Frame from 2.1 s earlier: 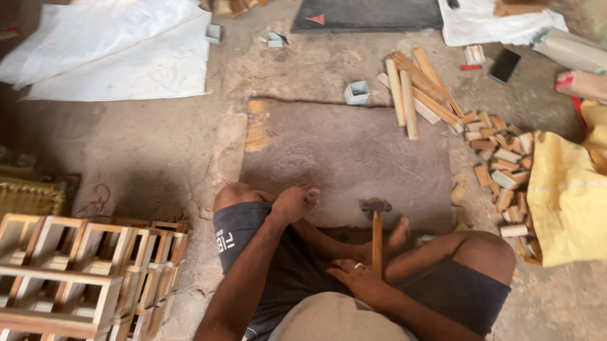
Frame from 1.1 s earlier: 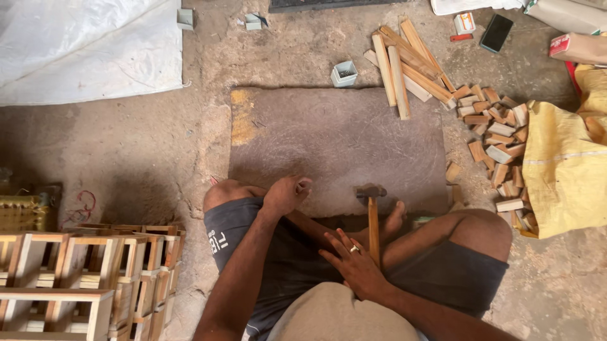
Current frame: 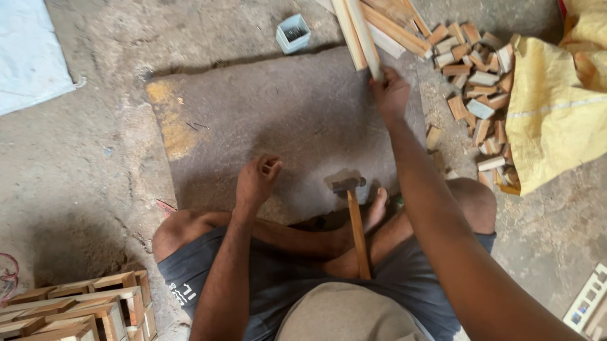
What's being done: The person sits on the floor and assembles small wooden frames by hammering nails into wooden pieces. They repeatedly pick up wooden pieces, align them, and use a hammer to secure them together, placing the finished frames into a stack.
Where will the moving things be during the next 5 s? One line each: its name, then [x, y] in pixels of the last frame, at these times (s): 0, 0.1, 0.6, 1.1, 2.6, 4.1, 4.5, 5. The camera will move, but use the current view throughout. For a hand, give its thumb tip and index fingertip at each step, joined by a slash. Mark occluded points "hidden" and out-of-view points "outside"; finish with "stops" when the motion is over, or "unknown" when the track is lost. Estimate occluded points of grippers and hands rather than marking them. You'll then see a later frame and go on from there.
hammer with wooden handle: [356, 222] [356, 222] [356, 222] [356, 222] [356, 222] [326, 180] [323, 183] [351, 225]
long pale wooden slat: [363, 36] [366, 43] [326, 185] [212, 159] [226, 182] [239, 182] [232, 192] [253, 164]
small wooden block: hidden hidden hidden hidden [300, 164] hidden hidden [195, 143]
left hand: [282, 165]/[276, 160] [281, 166]/[276, 160] [311, 178]/[318, 162] [186, 134]/[190, 121] [281, 156]/[271, 133] [293, 171]/[286, 152] [291, 172]/[283, 156] [195, 152]/[186, 161]
right hand: [371, 76]/[382, 63] [382, 78]/[381, 72] [375, 190]/[381, 159] [445, 113]/[457, 119] [292, 174]/[292, 155] [331, 195]/[335, 184] [334, 198]/[341, 193] [378, 180]/[381, 168]

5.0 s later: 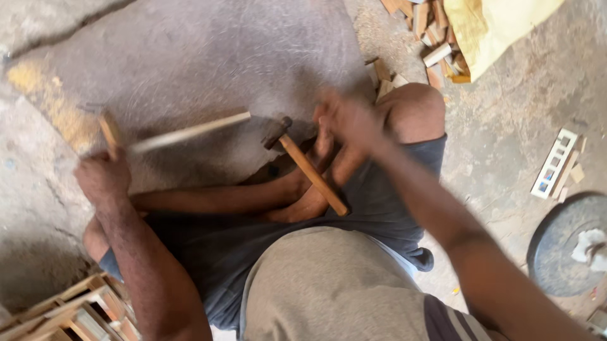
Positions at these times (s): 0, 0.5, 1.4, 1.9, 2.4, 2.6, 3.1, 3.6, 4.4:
hammer with wooden handle: [304, 166] [304, 166] [304, 166] [304, 166] [304, 166] [304, 166] [287, 142] [289, 129] [284, 169]
long pale wooden slat: [185, 134] [192, 132] [132, 143] [167, 150] [171, 146] [171, 143] [170, 153] [165, 144] [180, 132]
small wooden block: [111, 130] [127, 132] [154, 99] hidden hidden hidden hidden hidden [238, 101]
small wooden block: hidden outside [239, 121] [240, 124] [239, 121] hidden hidden hidden [113, 161]
left hand: [114, 140]/[111, 152] [135, 147]/[122, 151] [172, 103]/[150, 74] [232, 134]/[221, 110] [232, 130]/[223, 107] [233, 127]/[224, 107] [233, 129]/[222, 106] [233, 129]/[204, 90] [133, 158]/[117, 147]
right hand: [324, 113]/[325, 98] outside [245, 130]/[238, 106] [232, 130]/[224, 111] [231, 130]/[223, 109] [232, 142]/[226, 110] [292, 161]/[297, 150] [280, 156]/[278, 140] [266, 54]/[272, 40]

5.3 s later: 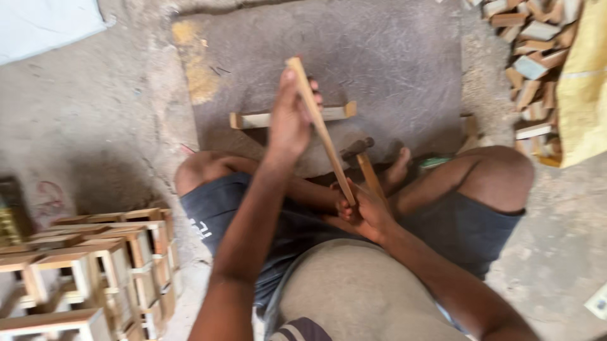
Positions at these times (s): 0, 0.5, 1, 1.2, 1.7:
hammer with wooden handle: [369, 174] [372, 195] [371, 188] [370, 186] [394, 145]
long pale wooden slat: [293, 117] [281, 125] [270, 133] stops
long wooden slat with orange edge: [321, 131] [282, 125] [299, 120] [300, 121] [290, 121]
small wooden block: [235, 120] [233, 141] [240, 134] stops
left hand: [286, 71]/[298, 60] [342, 124]/[339, 99] [342, 125]/[341, 102] [341, 124]/[340, 104] [338, 123]/[334, 105]
right hand: [351, 176]/[340, 184] [362, 178]/[363, 167] [351, 189]/[362, 175] [357, 191]/[363, 181] [380, 166]/[387, 147]

